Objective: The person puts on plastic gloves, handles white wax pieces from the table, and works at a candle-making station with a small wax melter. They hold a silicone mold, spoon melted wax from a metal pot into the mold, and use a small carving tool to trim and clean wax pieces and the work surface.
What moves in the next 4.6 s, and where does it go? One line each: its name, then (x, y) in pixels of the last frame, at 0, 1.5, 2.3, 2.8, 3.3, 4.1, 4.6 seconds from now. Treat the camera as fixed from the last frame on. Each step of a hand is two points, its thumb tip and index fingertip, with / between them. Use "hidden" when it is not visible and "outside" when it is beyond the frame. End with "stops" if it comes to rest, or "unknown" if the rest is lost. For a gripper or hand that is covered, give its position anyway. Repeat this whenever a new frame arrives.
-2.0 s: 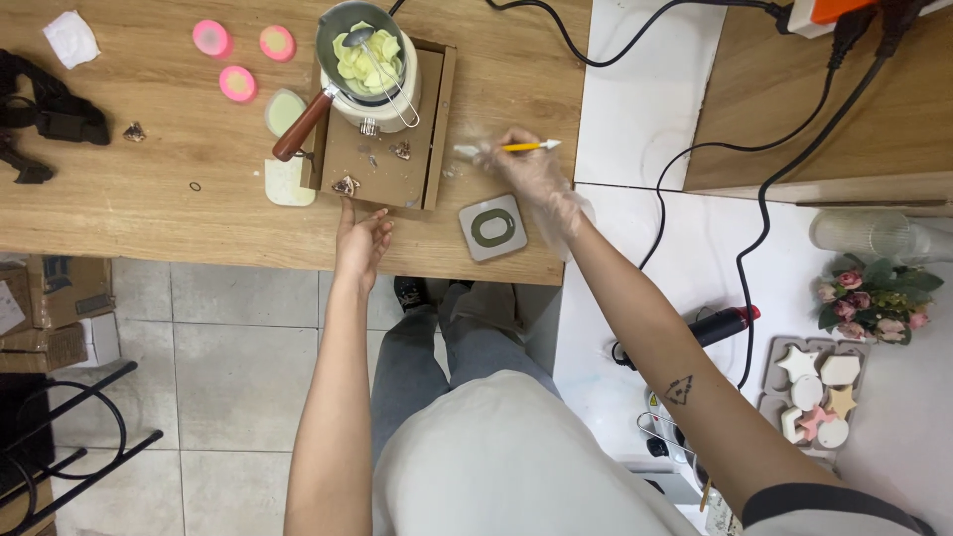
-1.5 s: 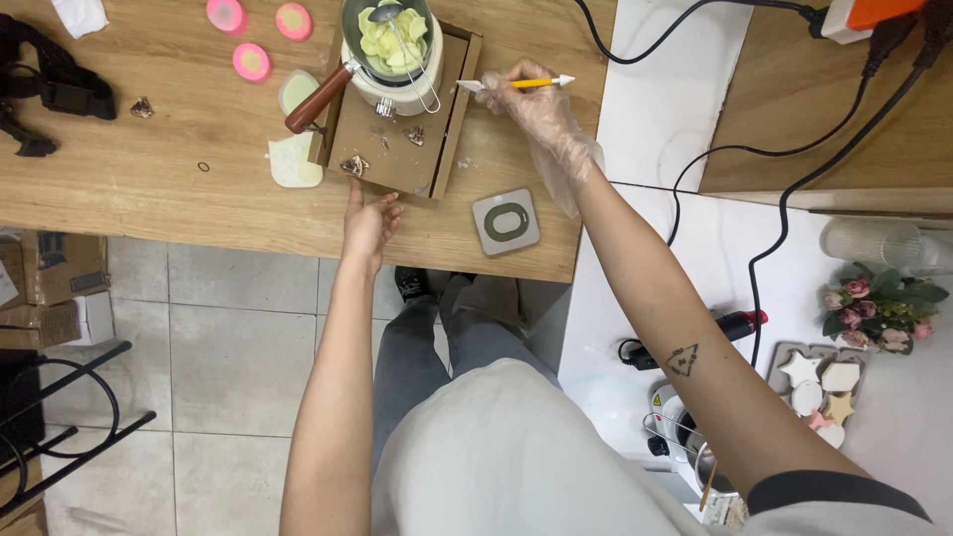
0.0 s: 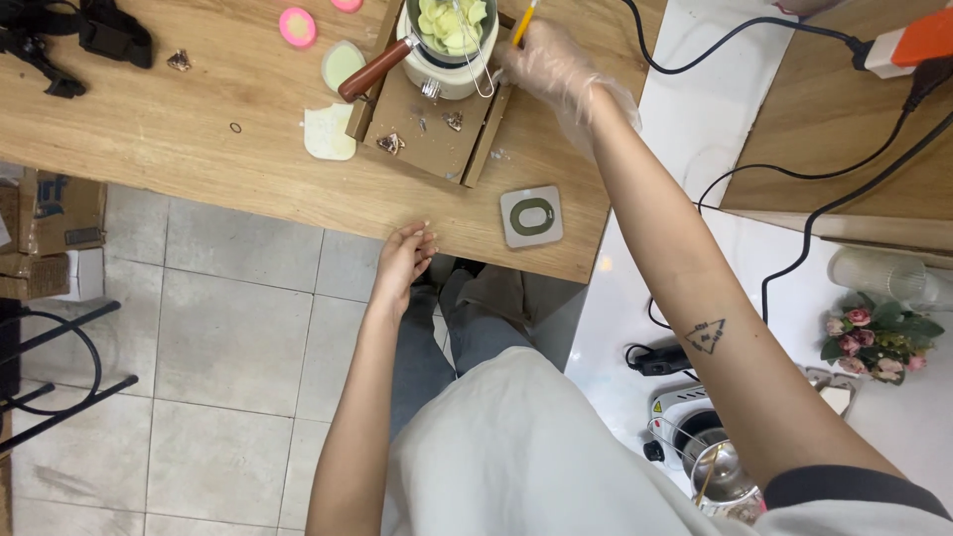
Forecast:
yellow carving tool with white tips: (523, 25) (617, 216) (641, 210) (665, 156) (680, 127) (588, 136) (537, 179)
grey square silicone mold with green oval ring: (532, 216) (556, 241) (582, 221) (609, 207) (613, 226) stops
left hand: (417, 236)/(423, 224) (511, 242)/(508, 234) (539, 226)/(529, 217) (563, 215)/(560, 219) (505, 309)/(505, 294) (483, 315)/(482, 300) (469, 308)/(469, 294)
right hand: (498, 48)/(506, 63) (605, 201)/(603, 211) (625, 198)/(627, 202) (654, 143)/(656, 151) (663, 109)/(667, 120) (568, 128)/(572, 139) (521, 178)/(534, 185)

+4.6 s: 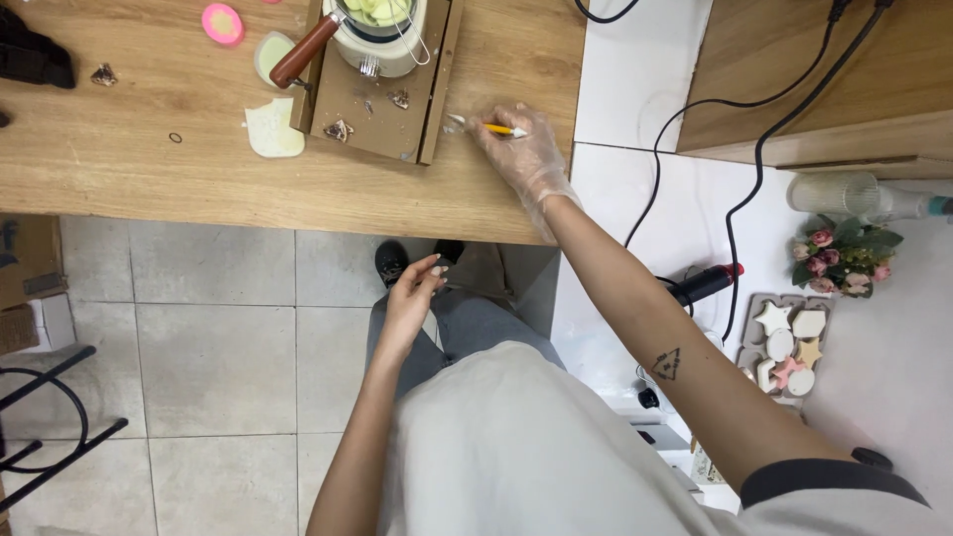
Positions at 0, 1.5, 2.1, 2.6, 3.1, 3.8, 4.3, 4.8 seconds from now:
yellow carving tool with white tips: (490, 127) (535, 142) (505, 189) (498, 216) (527, 193) (493, 245) (477, 258) (503, 251)
small bunch of white wax crumbs: (448, 130) (448, 130) (448, 130) (448, 130) (448, 130) (439, 239) (436, 242) (445, 230)
left hand: (436, 270)/(437, 257) (420, 255)/(433, 259) (400, 239)/(437, 254) (396, 195)/(461, 228) (400, 183)/(470, 224) (396, 185)/(464, 214) (400, 186)/(460, 208) (444, 205)/(464, 228)
right hand: (471, 127)/(488, 133) (517, 137)/(524, 144) (489, 181)/(502, 187) (481, 217)/(490, 216) (505, 183)/(516, 191) (473, 238)/(480, 239) (460, 251)/(468, 248) (484, 242)/(490, 243)

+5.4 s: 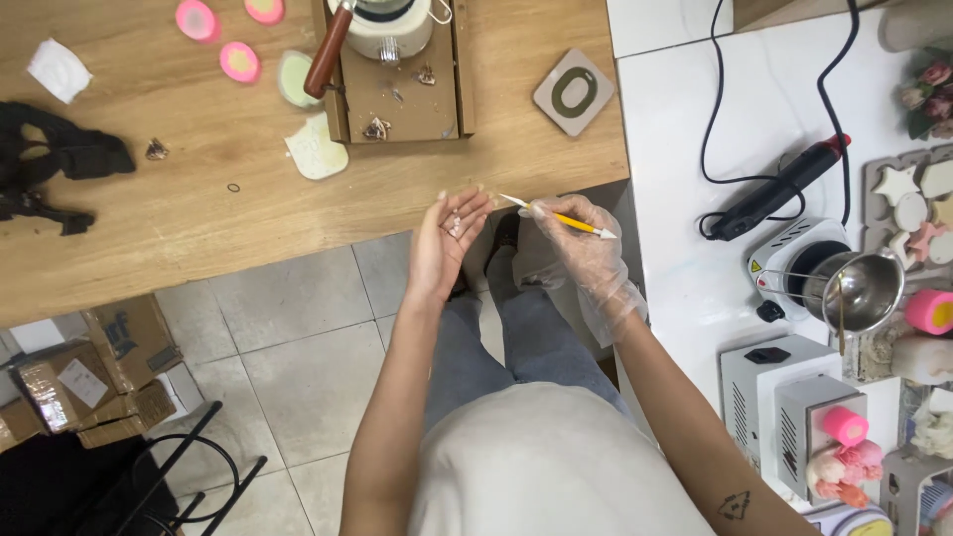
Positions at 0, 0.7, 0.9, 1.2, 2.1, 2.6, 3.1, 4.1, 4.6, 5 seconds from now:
yellow carving tool with white tips: (558, 217) (655, 183) (656, 173) (646, 168) (576, 72) (534, 39) (547, 108) (513, 121) (542, 101) (530, 18)
left hand: (441, 196)/(476, 191) outside outside outside (505, 168)/(504, 154) (486, 202)/(488, 193) (486, 199)/(489, 192) (494, 182)/(500, 170) (482, 186)/(495, 180) (466, 199)/(476, 195)
right hand: (538, 212)/(540, 211) (633, 176)/(633, 178) (637, 167)/(639, 169) (626, 162)/(633, 165) (554, 68)/(555, 75) (507, 42)/(513, 48) (524, 104)/(530, 121) (501, 134)/(518, 137) (514, 106)/(527, 118) (497, 25)/(508, 30)

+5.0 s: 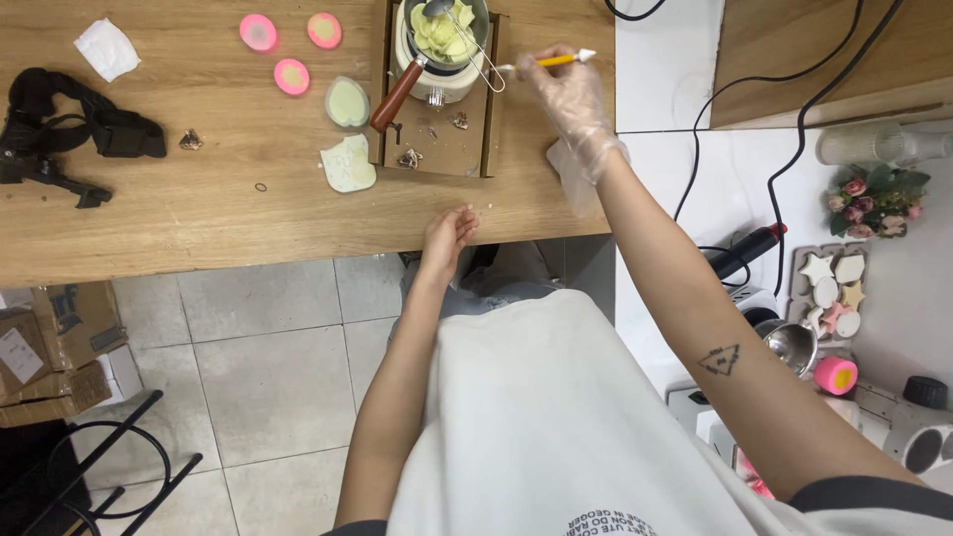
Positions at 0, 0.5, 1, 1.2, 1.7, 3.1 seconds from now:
yellow carving tool with white tips: (546, 61) (492, 108) (500, 99) (499, 72) (505, 70) (501, 155)
left hand: (457, 210)/(466, 207) (418, 224)/(424, 220) (428, 228)/(435, 223) (431, 231)/(437, 225) (429, 240)/(437, 230) (436, 162)/(433, 175)
right hand: (516, 62)/(524, 67) (487, 106)/(492, 85) (488, 94)/(494, 89) (482, 59)/(491, 66) (491, 64)/(492, 61) (489, 156)/(491, 149)

